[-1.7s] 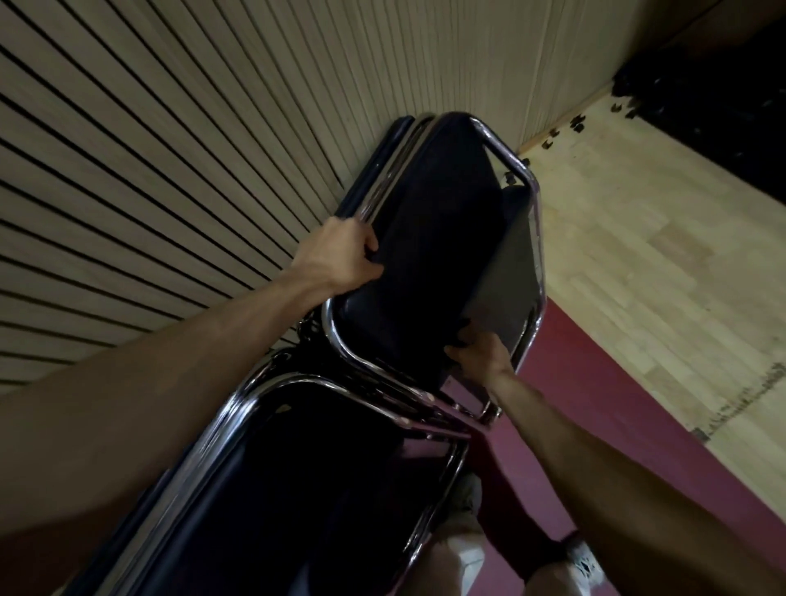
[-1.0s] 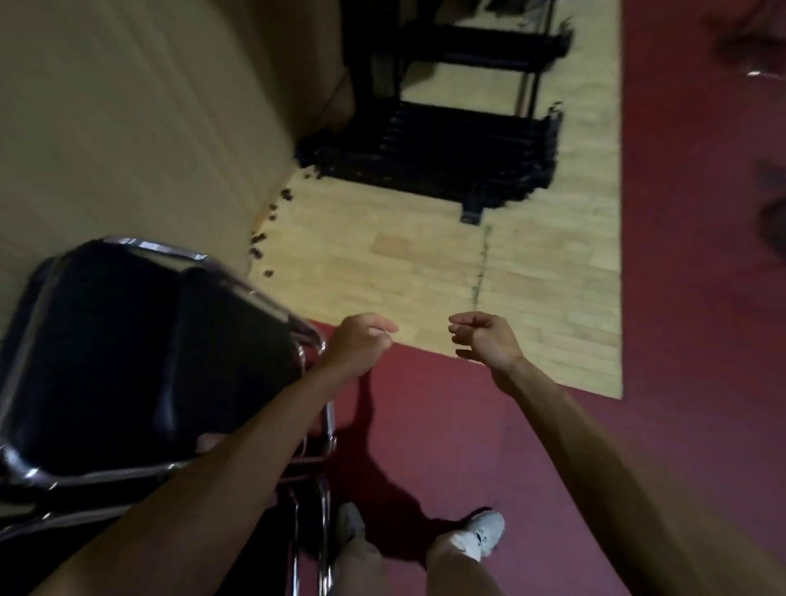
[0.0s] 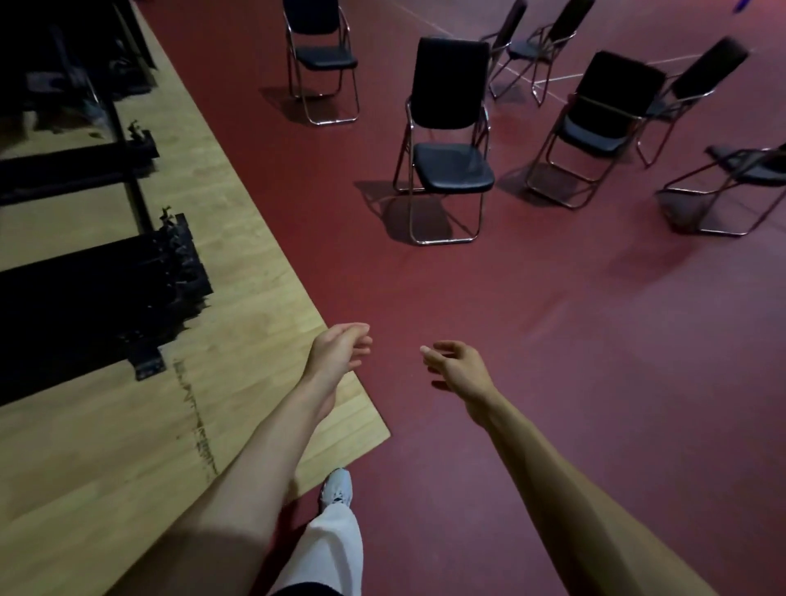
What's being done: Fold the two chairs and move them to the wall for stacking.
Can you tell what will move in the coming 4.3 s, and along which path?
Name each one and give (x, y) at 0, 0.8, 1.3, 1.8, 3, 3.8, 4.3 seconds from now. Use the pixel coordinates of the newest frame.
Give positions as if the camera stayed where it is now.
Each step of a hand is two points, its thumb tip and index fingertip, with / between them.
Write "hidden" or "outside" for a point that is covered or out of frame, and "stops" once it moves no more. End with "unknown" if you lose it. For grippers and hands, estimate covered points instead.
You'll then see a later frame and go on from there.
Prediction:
left hand: (365, 328)/(373, 328) (400, 135)/(405, 139) (408, 84)/(413, 81) (381, 49)/(385, 47) (421, 82)/(418, 88) (413, 113)/(406, 115) (412, 115)/(406, 115)
right hand: (421, 347)/(431, 344) (439, 147)/(441, 146) (445, 105)/(450, 107) (413, 76)/(420, 80) (437, 108)/(443, 119) (424, 153)/(422, 158) (430, 170)/(428, 185)

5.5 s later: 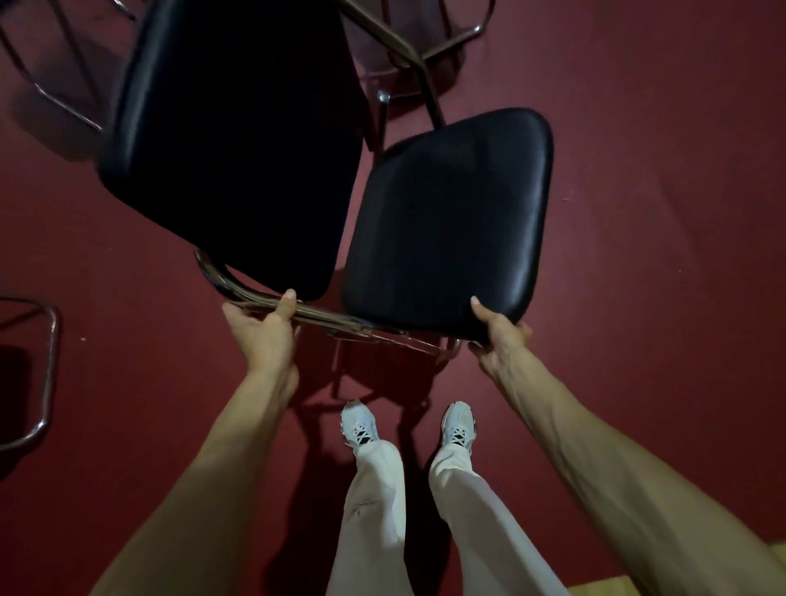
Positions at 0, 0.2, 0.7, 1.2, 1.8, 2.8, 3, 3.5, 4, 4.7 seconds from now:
black padded folding chair: (350, 203) (346, 183) (342, 160) (309, 153) (294, 135) (272, 67) (274, 64) (317, 142) (454, 199) (752, 245)
left hand: (293, 294)/(262, 295) (269, 283)/(220, 289) (154, 219)/(162, 196) (65, 150)/(97, 174) (64, 35)/(121, 135) outside outside (355, 106)/(345, 149) (643, 153)/(608, 181) outside
right hand: (465, 300)/(495, 309) (434, 284)/(461, 295) (460, 285)/(486, 287) (402, 281)/(405, 272) (337, 253)/(360, 207) (352, 120)/(347, 103) (371, 85)/(360, 70) (424, 129)/(395, 105) (614, 173)/(600, 193) outside

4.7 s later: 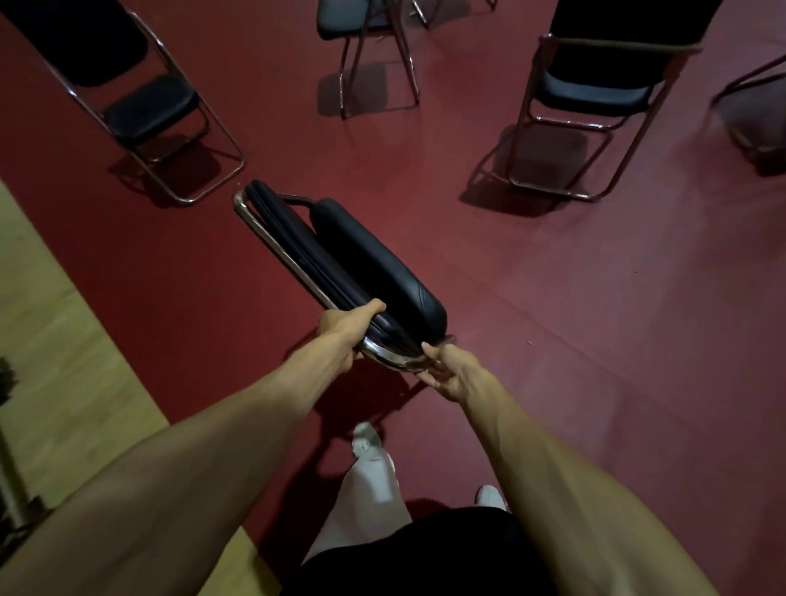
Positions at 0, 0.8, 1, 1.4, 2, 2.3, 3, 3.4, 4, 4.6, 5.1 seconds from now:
black padded folding chair: (350, 273) (302, 510) (253, 591) outside outside outside outside hidden hidden hidden hidden
left hand: (386, 302)/(368, 313) (340, 574)/(331, 581) outside outside outside outside outside unknown
right hand: (416, 351)/(419, 346) (405, 554)/(416, 542) outside outside outside outside outside unknown

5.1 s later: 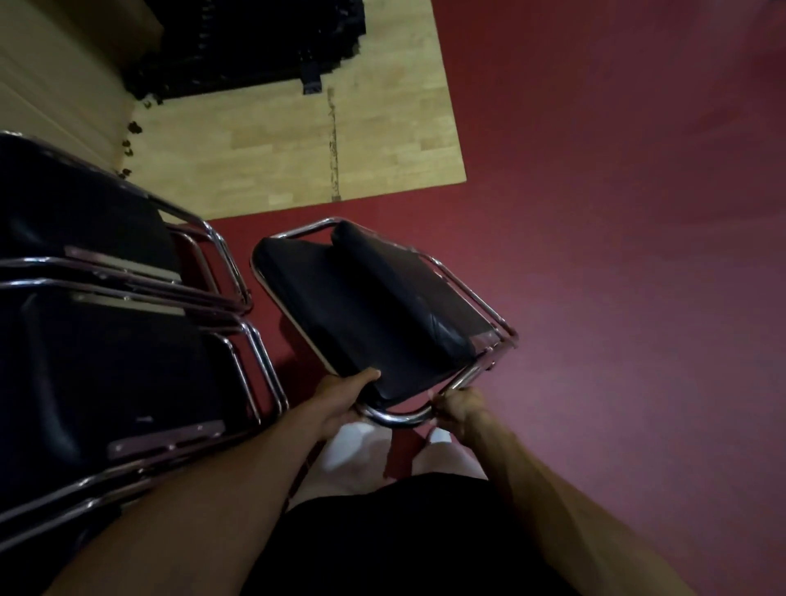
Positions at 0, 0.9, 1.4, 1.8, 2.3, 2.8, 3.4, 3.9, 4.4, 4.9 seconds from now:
black padded folding chair: (378, 317) (325, 546) outside outside outside outside outside outside outside hidden
left hand: (381, 375)/(375, 382) outside/(337, 592) outside outside outside outside outside outside outside outside
right hand: (428, 399)/(434, 400) (457, 585)/(453, 595) outside/(468, 550) outside/(387, 589) outside outside outside outside outside/(700, 574) outside

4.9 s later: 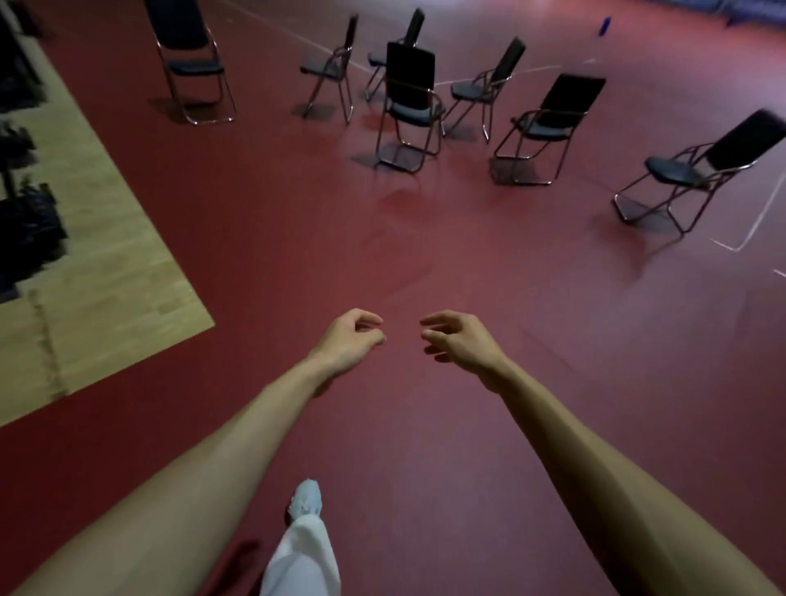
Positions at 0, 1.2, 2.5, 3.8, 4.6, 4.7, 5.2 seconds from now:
left hand: (382, 339)/(386, 326) (439, 138)/(445, 134) (567, 107)/(570, 107) (622, 84)/(624, 83) (658, 81)/(658, 82) (661, 77)/(663, 77) (683, 85)/(684, 87)
right hand: (425, 331)/(419, 323) (466, 153)/(465, 154) (589, 119)/(590, 118) (640, 96)/(640, 97) (669, 95)/(669, 96) (670, 91)/(670, 93) (692, 100)/(692, 101)

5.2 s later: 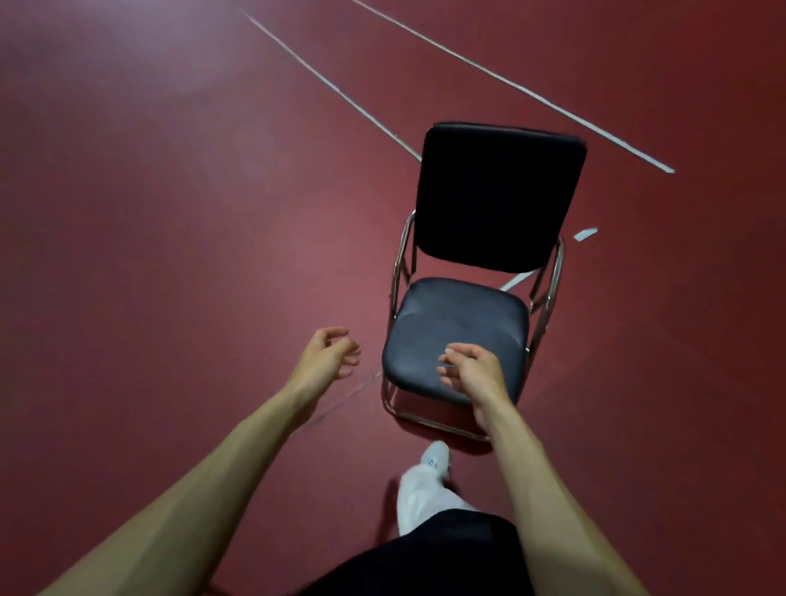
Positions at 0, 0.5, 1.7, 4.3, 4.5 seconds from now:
black padded folding chair: (473, 280) (473, 280) (473, 280) (469, 228) (471, 224)
left hand: (350, 347)/(348, 333) (416, 206)/(423, 205) (401, 244)/(398, 248) (410, 190)/(417, 178) (414, 174)/(417, 164)
right hand: (447, 354)/(445, 348) (478, 271)/(478, 267) (378, 322)/(385, 324) (421, 275)/(415, 306) (424, 264)/(423, 288)

